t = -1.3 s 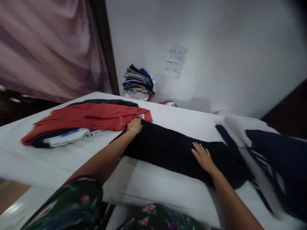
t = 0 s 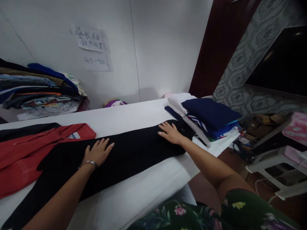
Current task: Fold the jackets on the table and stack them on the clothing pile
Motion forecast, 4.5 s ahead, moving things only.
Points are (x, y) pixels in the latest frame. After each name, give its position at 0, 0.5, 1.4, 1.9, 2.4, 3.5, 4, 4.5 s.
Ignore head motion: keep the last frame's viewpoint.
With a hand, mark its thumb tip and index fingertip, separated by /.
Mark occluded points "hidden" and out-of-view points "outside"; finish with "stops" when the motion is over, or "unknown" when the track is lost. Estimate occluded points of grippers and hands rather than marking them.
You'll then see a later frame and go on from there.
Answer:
left hand: (107, 148)/(113, 143) (109, 147)/(112, 141) (56, 159)/(53, 169) (66, 155)/(63, 162) (68, 159)/(49, 153) (104, 154)/(98, 146) (108, 186)/(103, 169) (91, 187)/(100, 170)
right hand: (160, 132)/(160, 126) (156, 136)/(153, 130) (123, 156)/(123, 144) (124, 157)/(119, 149) (124, 156)/(119, 148) (162, 147)/(161, 138) (173, 154)/(169, 144) (179, 148)/(174, 142)

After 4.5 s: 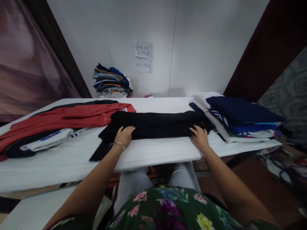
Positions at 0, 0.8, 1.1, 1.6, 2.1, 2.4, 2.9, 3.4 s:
right hand: (193, 133)/(190, 128) (193, 133)/(190, 125) (193, 133)/(190, 125) (193, 133)/(190, 125) (194, 133)/(190, 125) (194, 133)/(190, 125) (192, 133)/(190, 125) (183, 123)/(184, 122)

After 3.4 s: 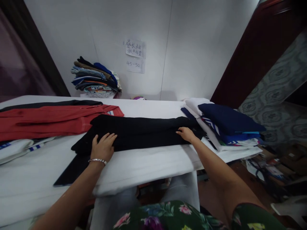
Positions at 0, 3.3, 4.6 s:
left hand: (111, 145)/(117, 136) (115, 144)/(119, 130) (131, 135)/(128, 127)

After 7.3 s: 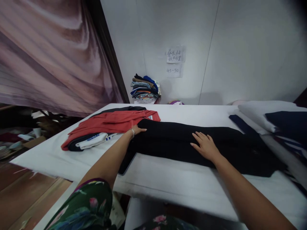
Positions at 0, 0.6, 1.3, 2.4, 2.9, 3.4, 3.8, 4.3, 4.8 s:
black jacket: (188, 142) (185, 139) (180, 135) (205, 140) (221, 145) (220, 139) (224, 146) (220, 145) (220, 145)
right hand: (192, 143)/(192, 134) (177, 131)/(180, 121) (177, 136)/(180, 126) (236, 121)/(218, 115) (262, 134)/(242, 125) (262, 133)/(242, 127) (285, 142)/(269, 141) (224, 130)/(226, 121) (229, 133)/(230, 128)

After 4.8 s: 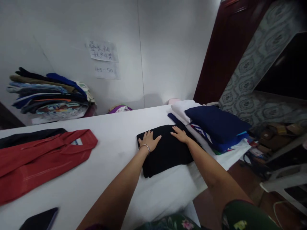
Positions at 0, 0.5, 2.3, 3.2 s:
black jacket: (166, 149) (166, 149) (155, 159) (151, 151)
left hand: (160, 136)/(153, 133) (159, 136)/(153, 132) (137, 154)/(135, 152) (122, 154)/(130, 154)
right hand: (171, 133)/(171, 128) (188, 140)/(188, 136) (172, 165)/(166, 164) (167, 157)/(165, 156)

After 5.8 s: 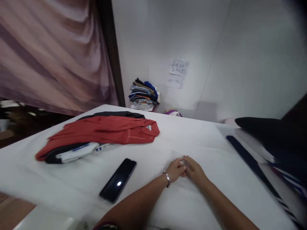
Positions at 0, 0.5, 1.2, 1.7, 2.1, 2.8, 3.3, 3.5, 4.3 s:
red collared shirt jacket: (103, 132) (103, 132) (100, 126) (147, 135) (174, 151) (170, 150) (178, 143) (179, 143) (181, 146)
left hand: (188, 166)/(186, 162) (150, 141)/(151, 134) (132, 114)/(130, 117) (195, 128)/(192, 130) (222, 169)/(213, 168) (183, 147)/(180, 143) (180, 114)/(175, 114) (179, 113)/(175, 111) (165, 141)/(159, 139)
right hand: (185, 168)/(182, 159) (185, 167)/(183, 163) (186, 167)/(184, 163) (197, 161)/(193, 153) (221, 157)/(209, 152) (217, 154)/(210, 150) (218, 153)/(211, 148) (222, 154)/(215, 148) (222, 154)/(215, 148)

